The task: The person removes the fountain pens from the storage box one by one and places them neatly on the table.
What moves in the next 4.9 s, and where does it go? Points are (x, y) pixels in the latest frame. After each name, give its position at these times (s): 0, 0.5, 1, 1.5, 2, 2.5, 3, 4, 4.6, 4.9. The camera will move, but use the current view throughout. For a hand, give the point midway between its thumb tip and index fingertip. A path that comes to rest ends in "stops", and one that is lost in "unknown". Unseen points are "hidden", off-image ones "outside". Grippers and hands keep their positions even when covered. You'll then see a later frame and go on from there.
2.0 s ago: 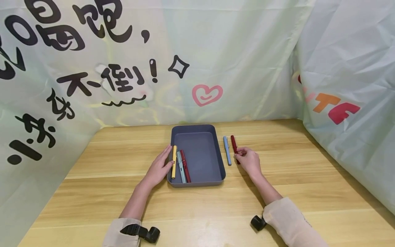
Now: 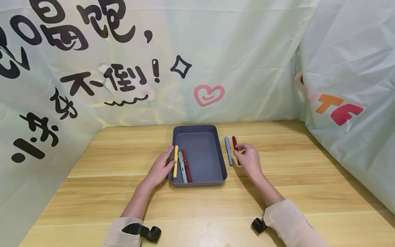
dark red fountain pen: (188, 166) (188, 166) (188, 166) (188, 166) (187, 165) (188, 165) (190, 164) (191, 163) (192, 162) (193, 160)
right hand: (238, 150) (220, 151) (201, 159) (191, 165) (189, 169) (189, 171) (193, 170) (195, 166) (197, 164) (198, 162)

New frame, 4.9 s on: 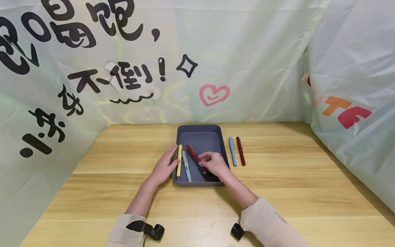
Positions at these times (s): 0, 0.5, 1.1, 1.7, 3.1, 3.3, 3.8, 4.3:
dark red fountain pen: (197, 159) (199, 157) (204, 153) (214, 150) (238, 146) (240, 145) (243, 146) (248, 147)
right hand: (202, 162) (203, 160) (209, 157) (219, 153) (244, 149) (246, 148) (250, 149) (253, 149)

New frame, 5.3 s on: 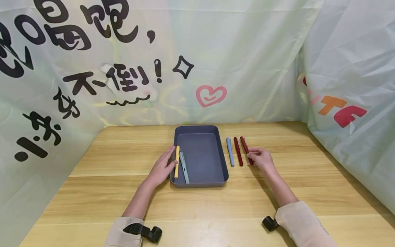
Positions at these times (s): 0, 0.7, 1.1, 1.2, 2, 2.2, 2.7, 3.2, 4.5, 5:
right hand: (253, 152) (253, 153) (252, 153) (252, 153) (252, 155) (251, 154) (251, 154) (251, 154) (252, 152) (244, 148)

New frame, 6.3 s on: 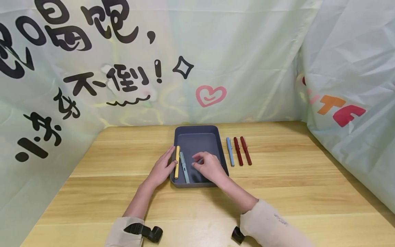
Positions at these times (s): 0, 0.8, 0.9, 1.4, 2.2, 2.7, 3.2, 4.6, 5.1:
grey-green fountain pen: (185, 168) (185, 167) (185, 167) (187, 166) (188, 165) (190, 164) (192, 161) (200, 156) (207, 153)
right hand: (195, 162) (186, 170) (185, 171) (187, 173) (191, 169) (193, 166) (196, 164) (204, 158) (212, 156)

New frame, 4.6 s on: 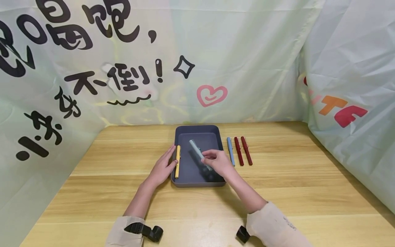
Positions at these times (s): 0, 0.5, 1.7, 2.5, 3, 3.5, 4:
grey-green fountain pen: (201, 156) (208, 153) (227, 147) (238, 145) (245, 144) (250, 144) (253, 146)
right hand: (205, 158) (213, 156) (233, 150) (244, 148) (251, 146) (255, 146) (259, 147)

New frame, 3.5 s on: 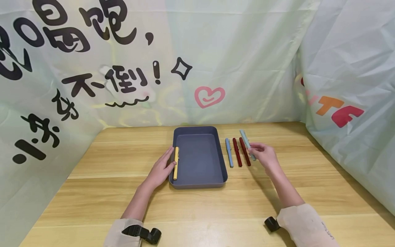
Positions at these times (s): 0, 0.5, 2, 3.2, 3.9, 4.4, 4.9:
grey-green fountain pen: (248, 145) (251, 146) (253, 150) stops
right hand: (253, 147) (257, 148) (259, 152) stops

